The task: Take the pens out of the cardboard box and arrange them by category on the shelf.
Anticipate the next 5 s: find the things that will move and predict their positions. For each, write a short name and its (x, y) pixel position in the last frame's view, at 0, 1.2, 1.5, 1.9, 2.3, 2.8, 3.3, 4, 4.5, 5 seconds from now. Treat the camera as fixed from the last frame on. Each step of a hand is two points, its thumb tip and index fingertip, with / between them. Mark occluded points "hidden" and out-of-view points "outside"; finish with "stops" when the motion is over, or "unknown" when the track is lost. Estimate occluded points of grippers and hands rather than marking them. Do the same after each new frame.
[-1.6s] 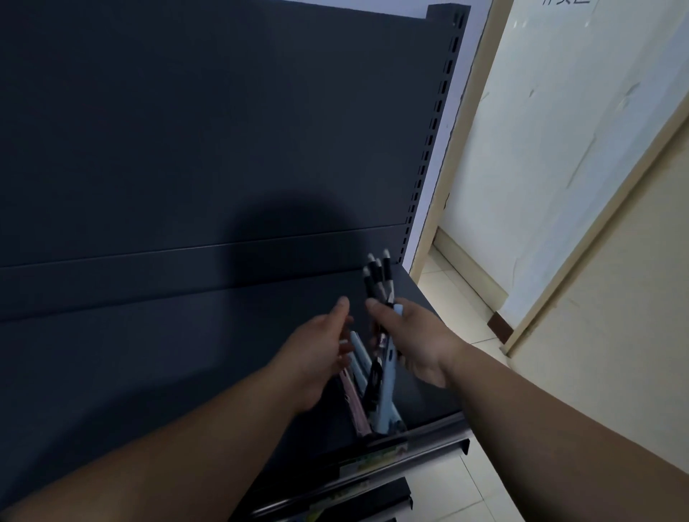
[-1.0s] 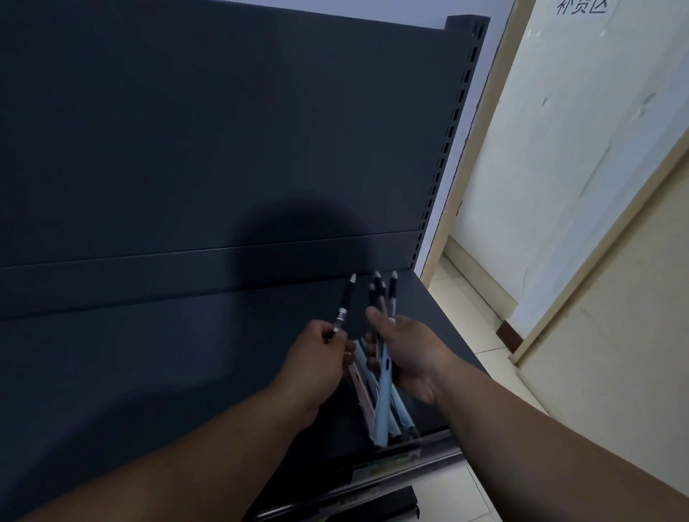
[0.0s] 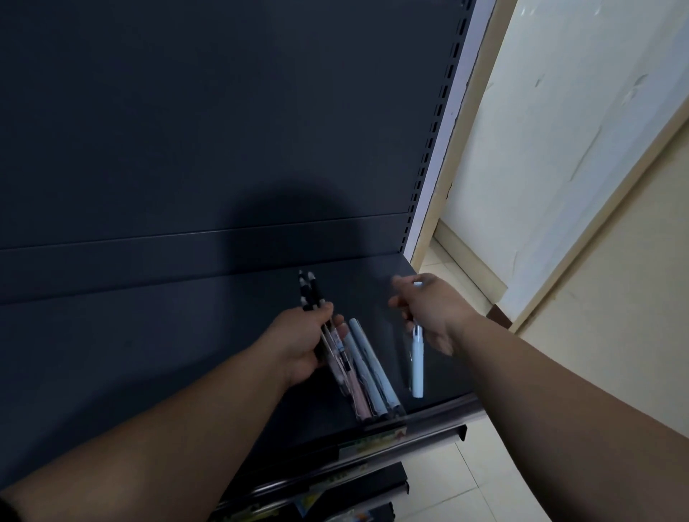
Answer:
light blue pen: (418, 350) (387, 362) (382, 360) (375, 358) stops
black pen with silver band: hidden (308, 315) (270, 314) (121, 331) outside outside outside outside outside outside
bunch of clear pens with black grips: (328, 336) (326, 356) (297, 353) (149, 379) outside (2, 369) (11, 416) (104, 403) (52, 407) (35, 418)
left hand: (333, 307)/(338, 309) (330, 317)/(333, 319) (295, 315)/(302, 316) (143, 330)/(161, 336) outside/(12, 379) outside outside outside outside outside
right hand: (394, 279)/(397, 285) (381, 338)/(384, 334) (309, 345)/(305, 364) (150, 377)/(151, 390) outside (4, 390)/outside (27, 398)/(38, 405) (83, 381)/(122, 339) (14, 418)/(71, 367) (26, 408)/(23, 375)

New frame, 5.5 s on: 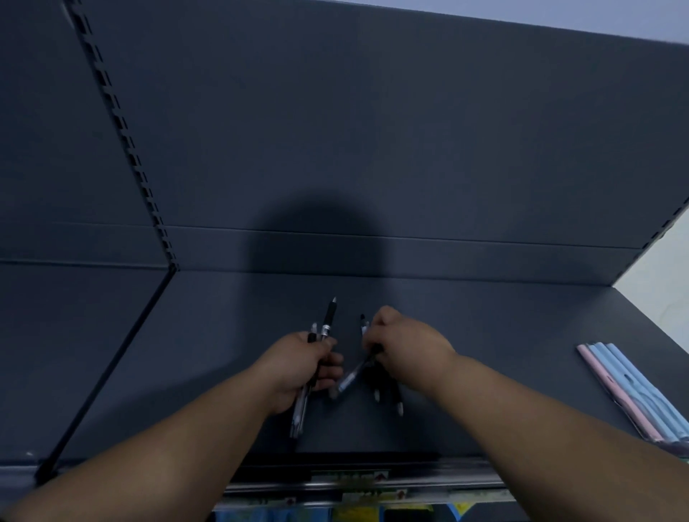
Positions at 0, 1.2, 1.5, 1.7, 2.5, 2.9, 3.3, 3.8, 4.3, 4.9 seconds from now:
black pen with silver band: (325, 332) (321, 326) (360, 317) (367, 322) (358, 314) (326, 357) (327, 355) (334, 355) (340, 358) (321, 336)
bunch of clear pens with black grips: (377, 364) (383, 362) (382, 367) (381, 360) (374, 344) (374, 344) (374, 344) (375, 357) (373, 355) (368, 351)
left hand: (331, 338)/(336, 344) (322, 332)/(334, 340) (359, 323)/(364, 331) (363, 328)/(370, 334) (335, 320)/(339, 309) (305, 371)/(331, 362) (315, 366)/(328, 366) (343, 349)/(343, 321) (347, 358)/(350, 331) (162, 403)/(137, 366)
right hand: (376, 346)/(363, 343) (377, 345)/(390, 339) (380, 371)/(393, 349) (378, 358)/(388, 338) (373, 308)/(371, 309) (344, 366)/(344, 362) (340, 358)/(338, 353) (389, 349)/(381, 341) (358, 362)/(375, 332) (229, 369)/(247, 327)

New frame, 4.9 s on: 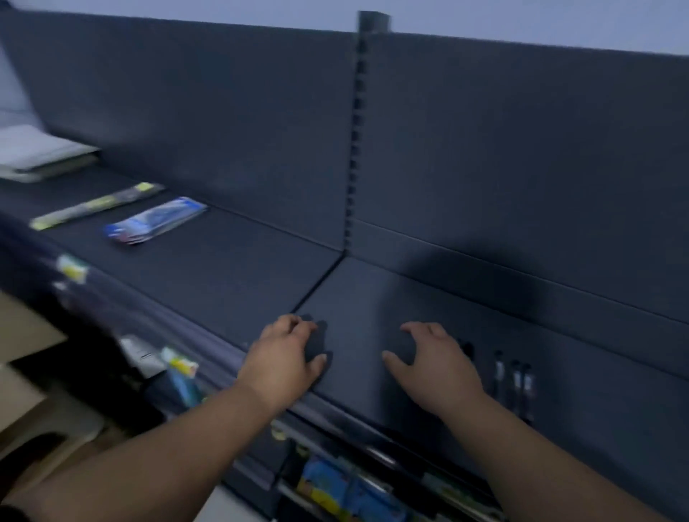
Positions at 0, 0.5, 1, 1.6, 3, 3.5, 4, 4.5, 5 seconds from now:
left hand: (328, 349)/(317, 316) outside outside outside outside outside outside outside outside
right hand: (382, 346)/(401, 319) outside/(43, 420) outside outside outside outside outside outside outside

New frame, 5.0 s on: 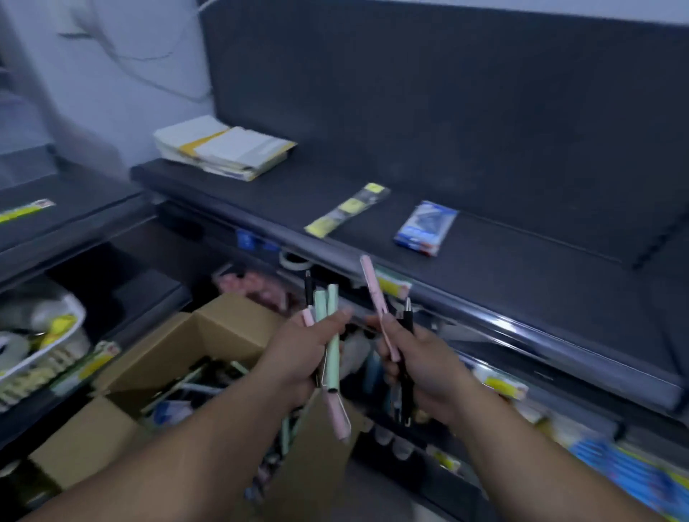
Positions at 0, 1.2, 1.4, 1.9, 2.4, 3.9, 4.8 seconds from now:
pink pen: (380, 307) outside outside outside outside outside outside
pink pen: (327, 382) outside outside outside outside outside outside
pastel green pen: (333, 339) outside outside outside outside outside outside
pair of pastel green pens: (321, 334) outside outside outside outside outside outside
black click pen: (309, 297) outside outside outside outside outside outside
black pen with silver tip: (407, 361) outside outside outside outside outside outside
left hand: (349, 309)/(336, 326) outside outside outside outside outside outside
right hand: (383, 314)/(363, 324) outside outside outside outside outside outside

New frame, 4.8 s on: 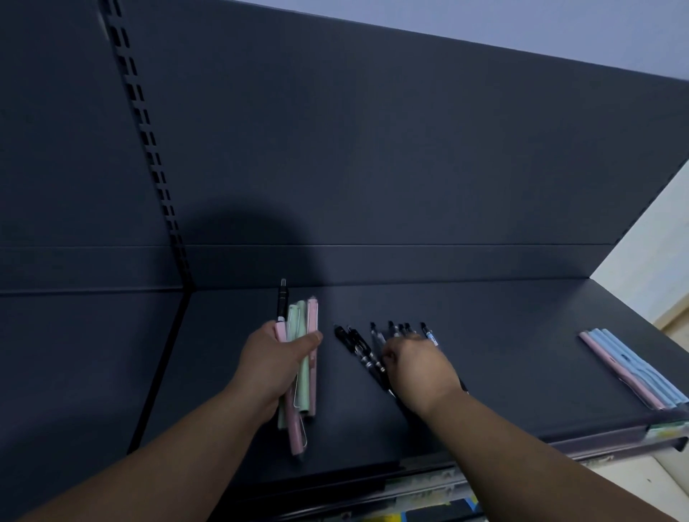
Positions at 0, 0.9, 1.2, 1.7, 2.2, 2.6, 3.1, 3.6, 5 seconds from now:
bunch of clear pens with black grips: (404, 339) (394, 344) (396, 352) (398, 359) (401, 366) stops
pink pen: (312, 355) (300, 364) (306, 368) (347, 381) (658, 473) outside outside (668, 361) (673, 367)
pink pen: (289, 391) (273, 401) (279, 402) (312, 414) outside outside (654, 375) (658, 372) outside
pastel green pen: (303, 357) (290, 365) (297, 368) (335, 379) (630, 496) outside (647, 342) (645, 339) outside
pair of pastel green pens: (294, 351) (282, 357) (288, 359) (327, 371) (619, 475) outside (636, 335) (636, 336) outside
black click pen: (282, 309) (272, 313) (280, 316) (323, 318) (630, 415) outside (626, 298) (620, 300) (663, 287)
clear pen with black grip: (436, 344) (459, 387) hidden hidden hidden hidden hidden hidden hidden
left hand: (320, 330)/(310, 331) (311, 338)/(301, 336) (317, 341)/(307, 343) (360, 355)/(350, 348) (679, 481)/(647, 473) outside (667, 317)/(644, 318) (655, 312)/(639, 319) outside/(677, 303)
right hand: (396, 354)/(384, 358) (373, 343)/(396, 335) (376, 362)/(411, 336) (374, 335)/(371, 348) outside/(679, 408) outside outside (672, 366)/(672, 367) outside

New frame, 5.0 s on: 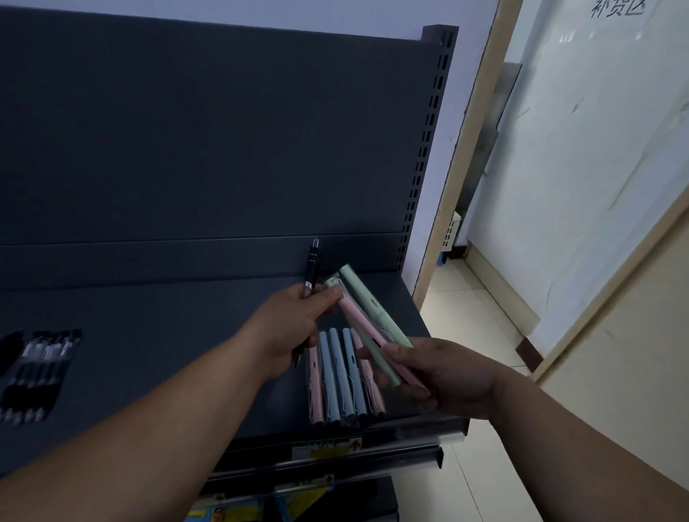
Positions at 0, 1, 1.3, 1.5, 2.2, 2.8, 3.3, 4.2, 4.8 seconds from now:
pink pen: (380, 339) (393, 341) (382, 361) (374, 364) (374, 364) (374, 364) (374, 364) (374, 364) hidden
pastel green pen: (377, 309) (398, 327) (394, 338) (401, 344) (379, 356) (384, 361) (389, 367) hidden hidden
pair of pastel green pens: (361, 334) (333, 324) (332, 325) (333, 330) (300, 366) (301, 372) (301, 379) (294, 382) (293, 384)
black click pen: (310, 278) (305, 315) (305, 317) (309, 323) (286, 355) (295, 357) (293, 359) (275, 350) (267, 349)
left hand: (340, 285)/(338, 297) (320, 331)/(324, 341) (319, 333)/(321, 343) (322, 336)/(323, 344) (302, 379)/(293, 374) (323, 386)/(292, 370) (306, 385)/(294, 378) (298, 370)/(281, 370) (273, 353)/(275, 359)
right hand: (384, 343)/(359, 355) (396, 344)/(392, 355) (394, 348)/(393, 366) (403, 357)/(404, 361) (372, 370)/(375, 348) (370, 374)/(384, 362) (385, 370)/(406, 385) (344, 383)/(365, 335) (288, 339)/(292, 332)

